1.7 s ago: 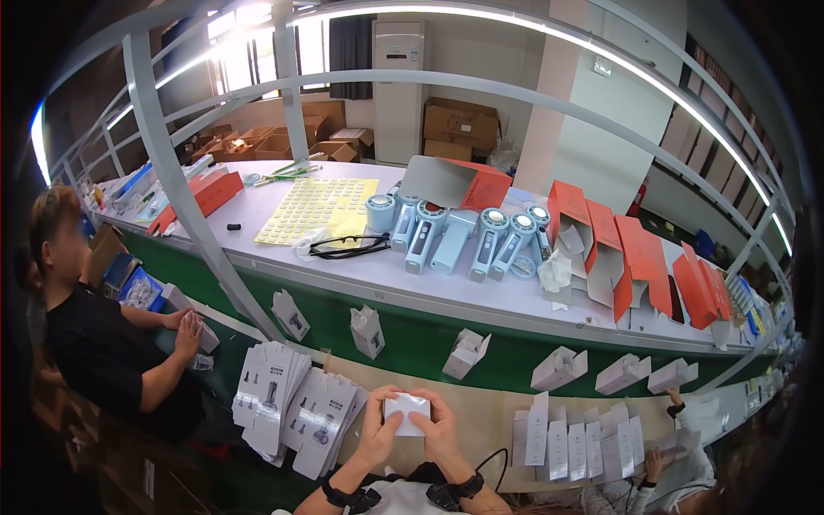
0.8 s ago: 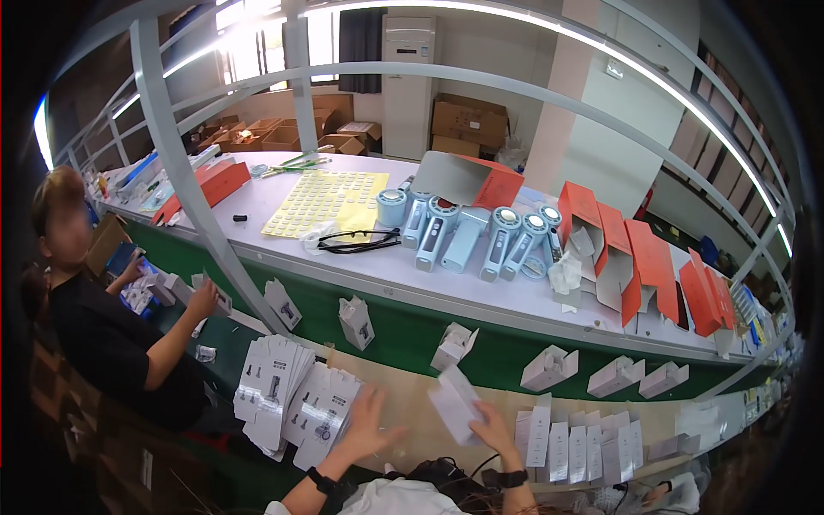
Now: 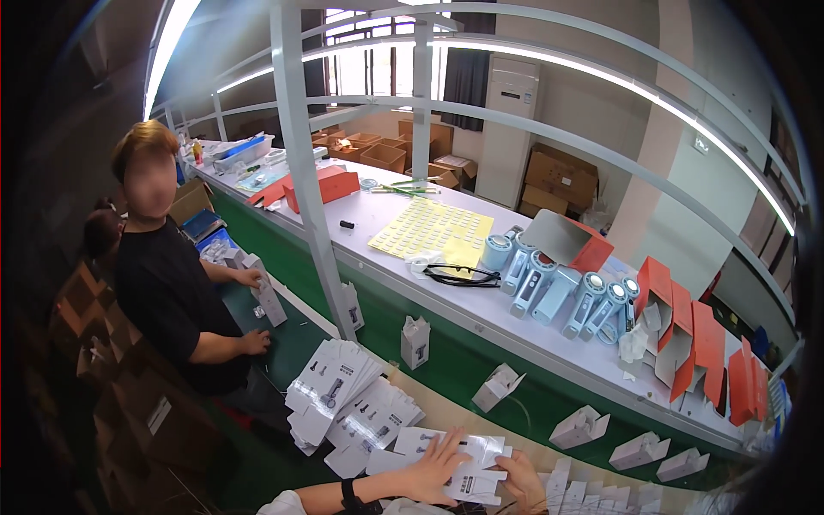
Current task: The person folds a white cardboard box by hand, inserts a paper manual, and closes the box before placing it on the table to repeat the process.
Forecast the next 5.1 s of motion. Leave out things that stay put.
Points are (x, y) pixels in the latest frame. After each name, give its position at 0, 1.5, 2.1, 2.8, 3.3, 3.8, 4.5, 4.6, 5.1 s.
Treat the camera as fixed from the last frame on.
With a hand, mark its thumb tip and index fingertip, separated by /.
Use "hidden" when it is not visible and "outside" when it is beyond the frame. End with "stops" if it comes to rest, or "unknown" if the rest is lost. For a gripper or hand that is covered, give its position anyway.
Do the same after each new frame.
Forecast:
white cardboard product box: (444, 463) (477, 449) (481, 449) (489, 459) (547, 478) (570, 488) stops
white cardboard product box: (371, 422) (371, 422) (371, 422) (371, 422) (377, 421) (465, 466) (462, 461) (468, 443) (476, 443)
left hand: (456, 494)/(477, 454) (459, 447)/(466, 429) (470, 453)/(463, 421) (470, 486)/(484, 450) (390, 445)/(373, 413) (453, 494)/(480, 477) (446, 491)/(457, 446) (453, 475)/(438, 428) (453, 451)/(447, 421)
right hand: (495, 456)/(488, 450) (479, 445)/(487, 421) (473, 440)/(478, 424) (487, 442)/(467, 445) (517, 508)/(530, 495) (523, 451)/(511, 446) (487, 464)/(490, 446) (498, 454)/(500, 429) (476, 452)/(488, 421)

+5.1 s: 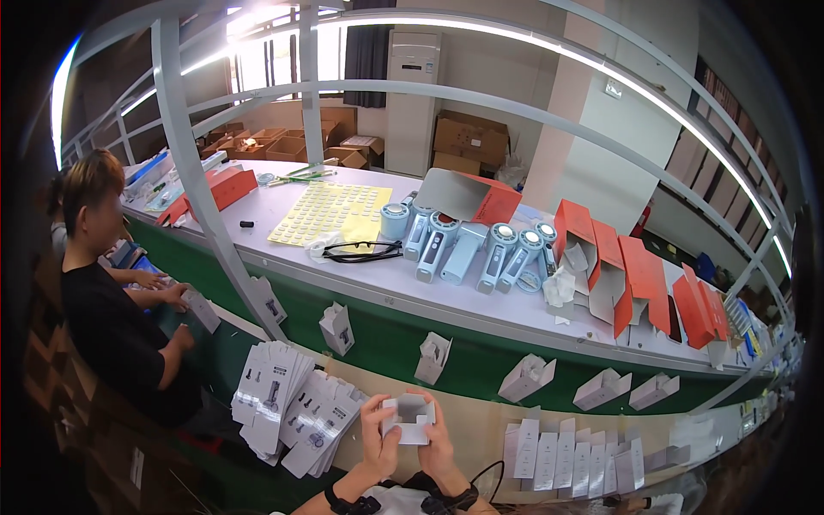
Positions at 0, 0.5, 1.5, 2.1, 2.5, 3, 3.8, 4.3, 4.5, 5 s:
white cardboard product box: (408, 420) (409, 426) (491, 432) (500, 441) stops
white cardboard product box: (321, 422) (321, 422) (323, 416) (390, 434) (391, 441) (395, 432) (413, 415) (409, 427) stops
left hand: (397, 430)/(382, 402) (399, 432)/(395, 411) (346, 434)/(324, 404) (389, 459)/(403, 429) (414, 485)/(413, 424) (412, 467)/(418, 414) (405, 425)/(389, 400) (408, 428)/(408, 409) (407, 429)/(407, 411) (400, 426)/(394, 400)
right hand: (419, 427)/(423, 393) (419, 425)/(418, 399) (489, 457)/(498, 440) (455, 410)/(447, 403) (438, 428)/(428, 419) (435, 425)/(429, 410) (427, 422)/(422, 406) (425, 419)/(423, 397) (424, 427)/(422, 400) (415, 424)/(421, 400)

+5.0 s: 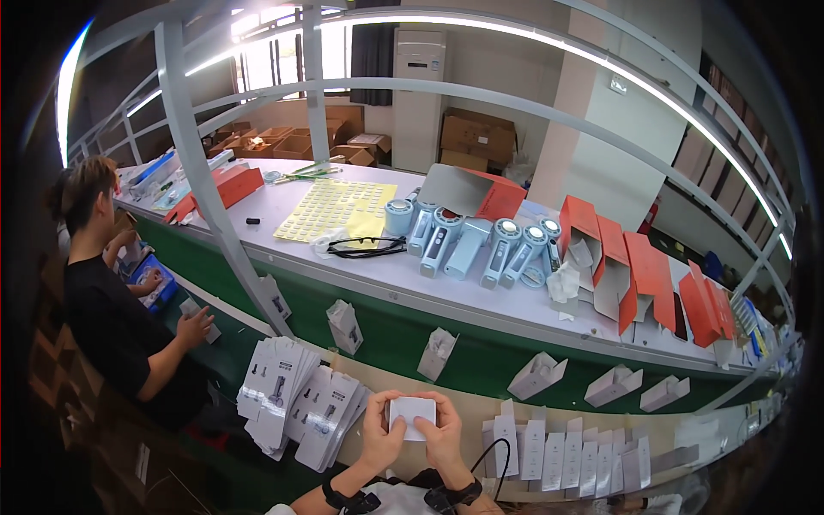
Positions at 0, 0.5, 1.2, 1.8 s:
left hand: (403, 421)/(396, 396) (418, 448)/(412, 407) (388, 424)/(378, 398) (370, 388)/(389, 391)
right hand: (418, 419)/(423, 395) (443, 403)/(423, 392) (474, 411)/(467, 399) (425, 436)/(416, 420)

